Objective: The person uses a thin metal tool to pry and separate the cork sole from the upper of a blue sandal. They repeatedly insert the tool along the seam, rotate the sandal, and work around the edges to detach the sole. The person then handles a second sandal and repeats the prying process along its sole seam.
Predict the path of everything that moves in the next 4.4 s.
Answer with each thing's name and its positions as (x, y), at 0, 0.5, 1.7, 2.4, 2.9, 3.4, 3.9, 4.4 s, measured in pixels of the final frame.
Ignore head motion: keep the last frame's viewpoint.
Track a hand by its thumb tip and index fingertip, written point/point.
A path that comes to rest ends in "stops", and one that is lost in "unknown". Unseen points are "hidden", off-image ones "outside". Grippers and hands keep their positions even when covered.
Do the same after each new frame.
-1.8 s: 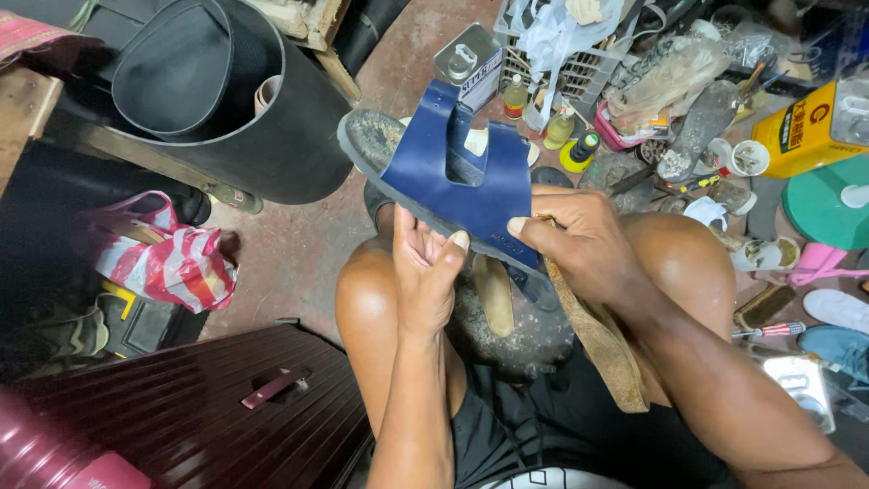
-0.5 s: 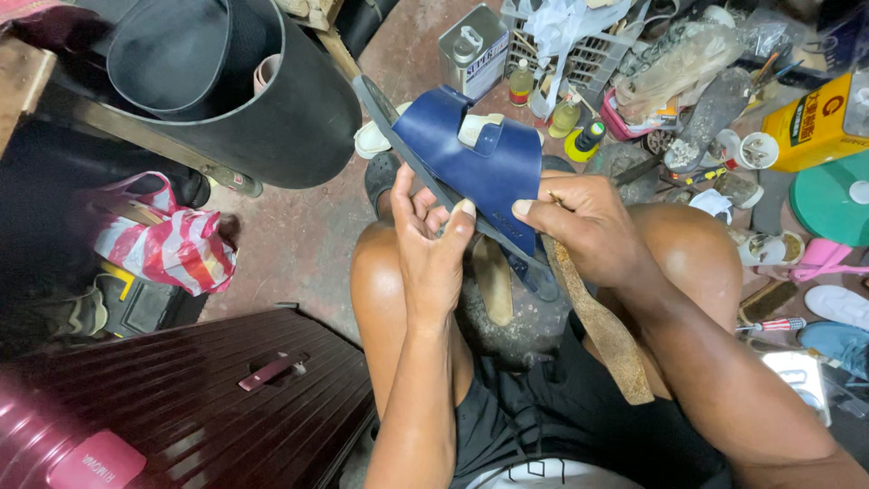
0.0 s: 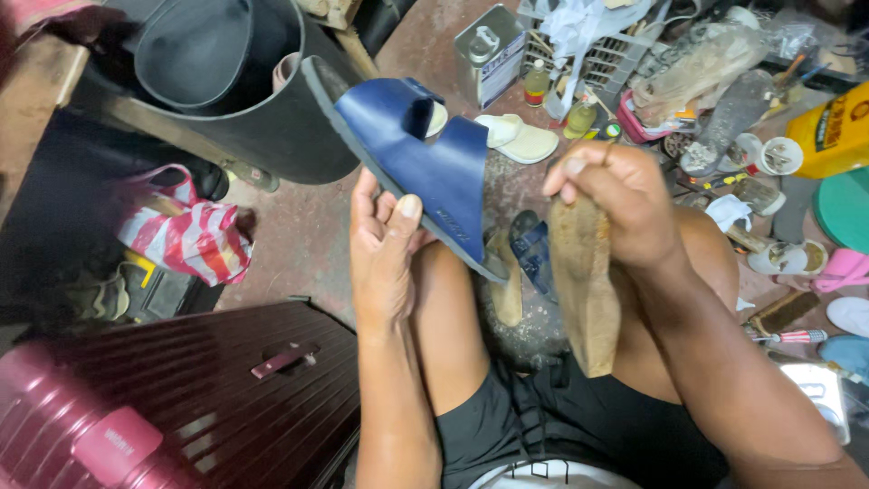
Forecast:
blue two-strap sandal: (414, 160) (327, 236) (332, 283) stops
tan cork footbed: (584, 278) (615, 247) (494, 231) (374, 213) (360, 221) stops
blue two-strap sandal: (532, 253) (532, 253) (532, 253) (532, 253) (532, 253) (532, 253) (532, 253) (547, 237)
thin metal tool: hidden hidden (690, 114) (576, 127) (590, 113) (664, 115) (737, 116) (726, 109)
left hand: (410, 202)/(384, 156) (318, 288)/(349, 290) (535, 317)/(508, 230) (355, 246)/(385, 212) (362, 284)/(371, 272) (293, 212)/(334, 225) (533, 216)/(519, 211) (529, 245)/(518, 238)
right hand: (576, 171)/(554, 190) (604, 154)/(576, 175) (686, 84)/(625, 99) (544, 127)/(515, 149) (549, 123)/(525, 146) (718, 75)/(670, 108) (688, 104)/(671, 120) (671, 114)/(664, 122)

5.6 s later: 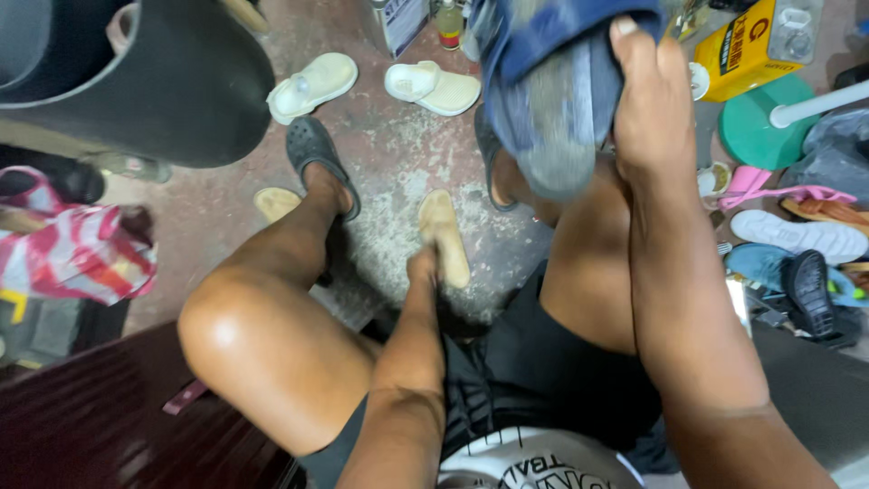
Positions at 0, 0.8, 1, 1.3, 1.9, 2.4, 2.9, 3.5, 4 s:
blue two-strap sandal: (554, 75) (518, 62) (527, 47) (543, 24) outside outside (377, 24) (325, 48) (328, 54)
tan cork footbed: (443, 238) (445, 227) (433, 188) (349, 62) (439, 172) (393, 15) (403, 76) (382, 87) (384, 87)
left hand: (433, 224)/(438, 244) (451, 228)/(431, 229) (436, 190)/(424, 191) (380, 142)/(378, 124) (430, 244)/(421, 217) (380, 137)/(326, 113) (309, 136)/(383, 78) (278, 139)/(356, 85) (280, 144)/(358, 87)
right hand: (620, 49)/(614, 50) (557, 39)/(544, 44) (580, 35)/(570, 48) (602, 14)/(593, 49) (545, 9)/(523, 24) (494, 60)/(478, 36) (449, 65)/(437, 64) (389, 199)/(383, 158) (383, 194)/(379, 167)

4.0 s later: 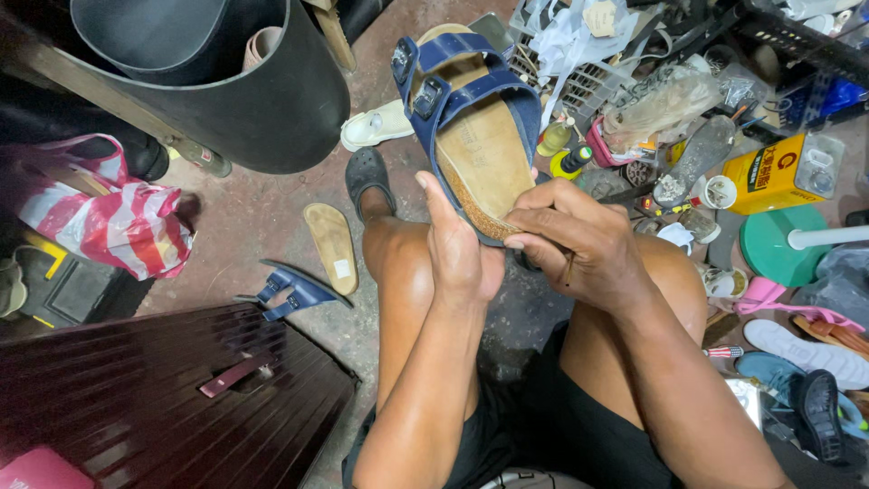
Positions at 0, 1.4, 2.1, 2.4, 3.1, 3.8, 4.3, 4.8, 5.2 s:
blue two-strap sandal: (468, 115) (433, 97) (475, 108) (462, 145) (421, 286) (409, 335) (392, 326) (395, 335) (395, 298)
tan cork footbed: (482, 147) (448, 141) (480, 150) (470, 146) (398, 275) (406, 333) (458, 316) (479, 315) (427, 292)
thin metal tool: hidden (555, 237) hidden hidden (534, 288) (532, 307) hidden hidden hidden
left hand: (417, 178)/(491, 147) (441, 215)/(472, 126) (485, 221)/(498, 165) (365, 199)/(429, 136) (279, 282)/(339, 232) (318, 323)/(297, 296) (288, 327)/(274, 304) (290, 345)/(277, 313) (280, 311)/(289, 256)
right hand: (508, 239)/(512, 216) (508, 236)/(506, 270) (510, 235)/(489, 221) (533, 246)/(508, 232) (509, 307)/(478, 274) (512, 322)/(502, 298) (516, 313)/(508, 280) (525, 302)/(518, 272) (496, 278)/(491, 276)

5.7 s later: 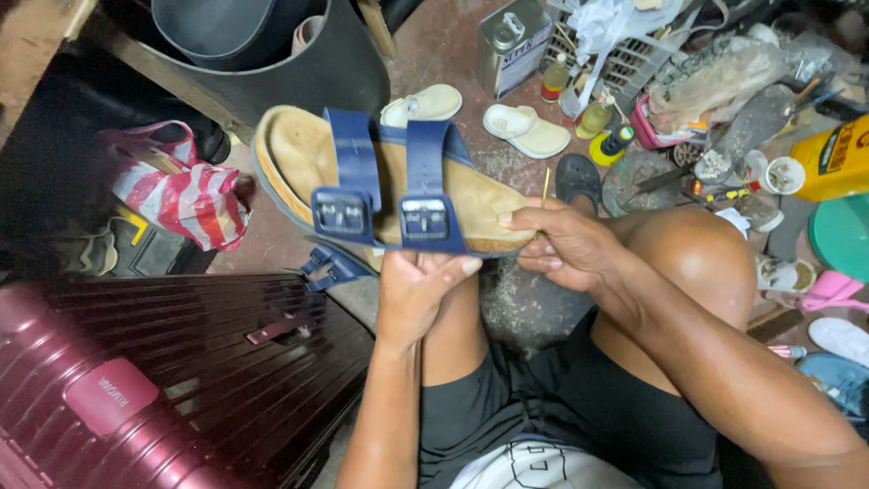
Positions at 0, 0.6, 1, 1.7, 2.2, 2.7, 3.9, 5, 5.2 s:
blue two-strap sandal: (391, 193) (421, 148) (437, 142) (426, 137) (432, 145) (456, 115) (373, 121) stops
tan cork footbed: (394, 179) (460, 157) (466, 159) (461, 158) (477, 165) (501, 156) (444, 143) (435, 133) (442, 134)
thin metal tool: (546, 187) (554, 184) (545, 196) (539, 191) (538, 186) (557, 178) (532, 201) (498, 209) (495, 211)
left hand: (470, 265)/(454, 222) (489, 210)/(485, 190) (454, 196)/(469, 162) (463, 207)/(476, 156) (462, 181)/(475, 159) (496, 161)/(508, 144) (432, 144)/(425, 121) (440, 149)/(430, 126) (442, 150)/(437, 125)
right hand: (510, 219)/(509, 221) (518, 208)/(518, 214) (514, 214)/(503, 236) (501, 223)/(502, 228) (513, 221)/(513, 221) (532, 206)/(521, 216) (496, 183)/(500, 174) (481, 190)/(469, 174) (476, 190)/(466, 176)

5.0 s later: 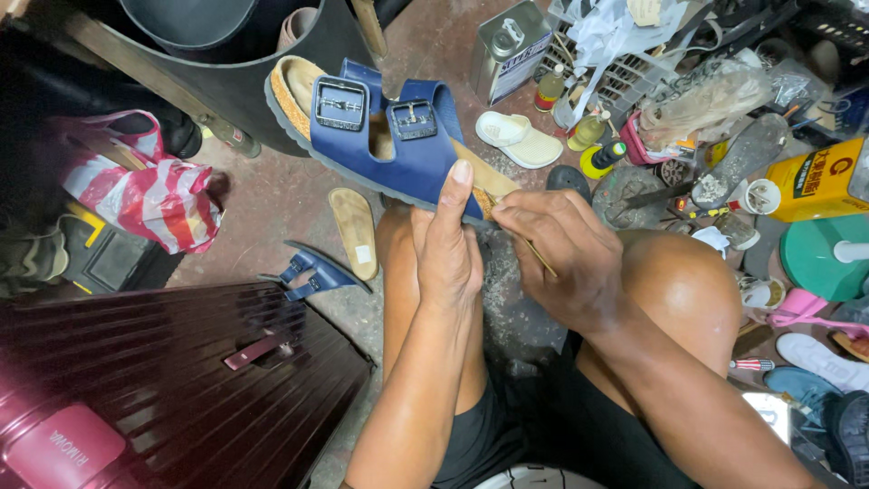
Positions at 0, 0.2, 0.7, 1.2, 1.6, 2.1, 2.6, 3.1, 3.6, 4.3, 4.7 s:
blue two-strap sandal: (384, 140) (391, 142) (391, 142) (390, 126) (416, 137) (439, 140) (428, 146) (441, 146) (489, 198) (623, 393) (594, 434)
tan cork footbed: (455, 156) (463, 158) (458, 165) (411, 182) (428, 194) (442, 194) (435, 207) (448, 204) (497, 204) (627, 350) (595, 392)
thin metal tool: (530, 247) (526, 249) (566, 229) (608, 208) (578, 239) (588, 259) (600, 262) (601, 272) (656, 167) (678, 264) (692, 327)
left hand: (461, 175)/(449, 147) (464, 176)/(455, 146) (446, 173)/(436, 142) (356, 244)/(472, 178) (361, 258)/(495, 194) (367, 244)/(502, 197) (360, 249)/(497, 208) (372, 254)/(512, 207) (454, 308)/(570, 242) outside/(587, 400) outside/(571, 421)
right hand: (509, 223)/(502, 209) (503, 223)/(498, 211) (507, 253)/(500, 240) (594, 217)/(580, 211) (545, 251)/(543, 238) (547, 267)/(545, 255) (556, 274)/(561, 259) (552, 274)/(558, 261) (654, 190)/(616, 190) (764, 321)/(661, 259) (647, 371)/(662, 347)

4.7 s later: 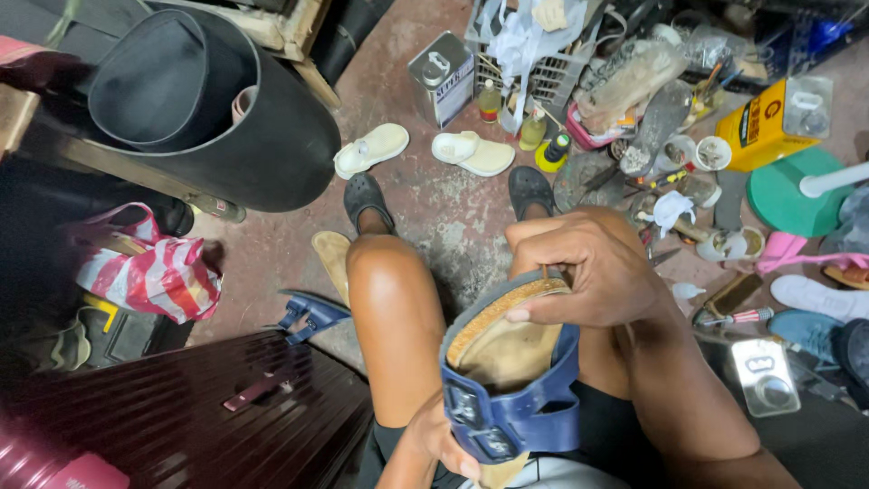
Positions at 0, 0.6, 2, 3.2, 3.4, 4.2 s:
blue two-strap sandal: (509, 387) (545, 360) (544, 324) (541, 312) stops
tan cork footbed: (505, 350) (544, 321) (538, 272) (537, 268) (536, 271) (526, 277)
thin metal tool: (546, 273) (622, 200) hidden (595, 283) (582, 289) (639, 273)
left hand: (473, 476)/(515, 388) (524, 448)/(538, 368) (541, 378)/(505, 294) (542, 319)/(523, 263) (542, 320)/(523, 264) (526, 323)/(519, 264)
right hand: (516, 317)/(529, 296) (629, 239)/(577, 229) (532, 299)/(537, 302) (580, 282)/(578, 274) (552, 290)/(564, 283) (614, 271)/(625, 269)

